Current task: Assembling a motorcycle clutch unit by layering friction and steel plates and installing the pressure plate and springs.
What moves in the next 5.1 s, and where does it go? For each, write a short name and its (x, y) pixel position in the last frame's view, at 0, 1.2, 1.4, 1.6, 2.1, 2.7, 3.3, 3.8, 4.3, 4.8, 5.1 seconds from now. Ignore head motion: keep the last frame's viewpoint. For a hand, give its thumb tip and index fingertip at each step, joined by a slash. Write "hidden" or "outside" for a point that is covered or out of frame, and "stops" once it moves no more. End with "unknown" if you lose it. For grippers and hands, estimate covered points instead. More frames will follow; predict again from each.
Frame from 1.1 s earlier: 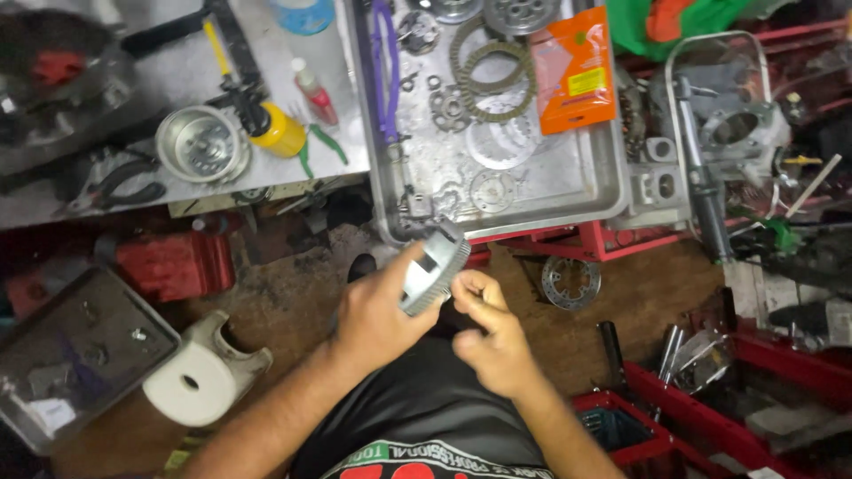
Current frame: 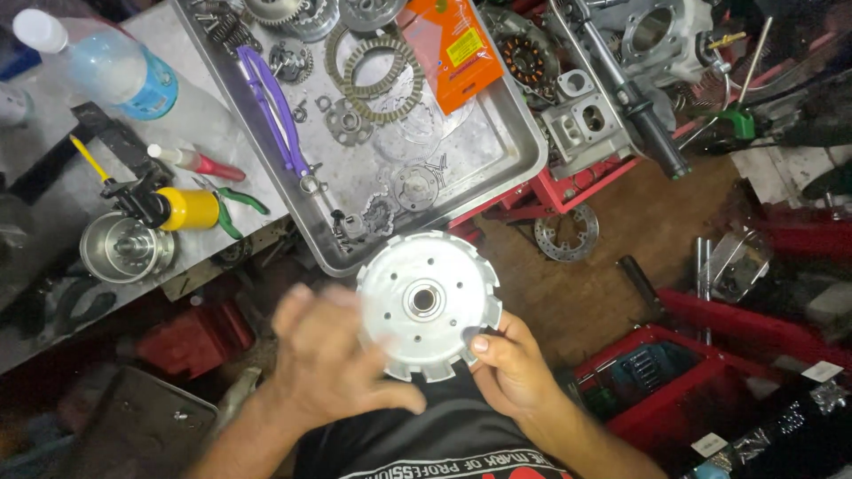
silver clutch basket: (426, 303) (346, 334) (353, 330) (348, 332) (346, 331) (357, 340) (363, 338) (344, 330) (339, 321) (336, 320) (332, 315)
small metal rivet: hidden (438, 169) (438, 169) (438, 167) (409, 167) (309, 314) (332, 308) (309, 299) (296, 295) (294, 292) (290, 286)
small metal rivet: hidden hidden hidden hidden (418, 172) (418, 172) (418, 172) (418, 169) (418, 166) (418, 163) (406, 157)
left hand: (417, 398)/(375, 320) (281, 368)/(339, 303) (291, 367)/(346, 304) (290, 370)/(348, 310) (305, 349)/(338, 304) (317, 357)/(362, 313) (296, 369)/(360, 314) (274, 362)/(346, 303) (285, 331)/(334, 293) (277, 322)/(329, 289) (273, 317)/(325, 283)
right hand: (474, 340)/(450, 315) (440, 257)/(433, 234) (454, 177)/(452, 148) (453, 169)/(449, 149) (438, 176)/(440, 171) (360, 312)/(366, 299) (422, 229)/(414, 206) (456, 168)/(434, 161) (446, 162)/(446, 161) (438, 163)/(438, 168) (429, 154)/(428, 153)

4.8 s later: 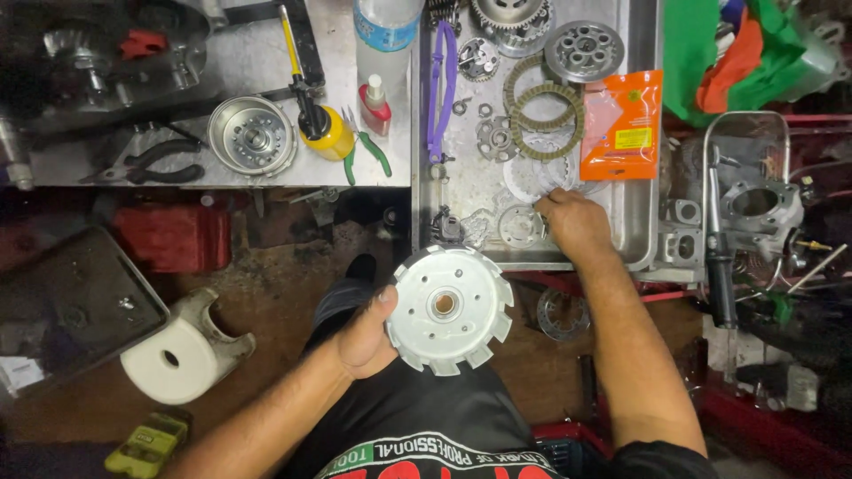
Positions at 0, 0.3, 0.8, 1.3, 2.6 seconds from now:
silver clutch basket: (447, 309) (441, 301) (453, 289) (464, 349) outside
small metal rivet: (539, 204) (552, 198) hidden hidden outside
left hand: (399, 284)/(445, 276) (393, 277)/(439, 268) (422, 275)/(447, 289) (422, 312)/(451, 318) outside
right hand: (547, 211)/(544, 214) (560, 203)/(561, 202) (434, 282)/(438, 284) (449, 359)/(448, 373) outside

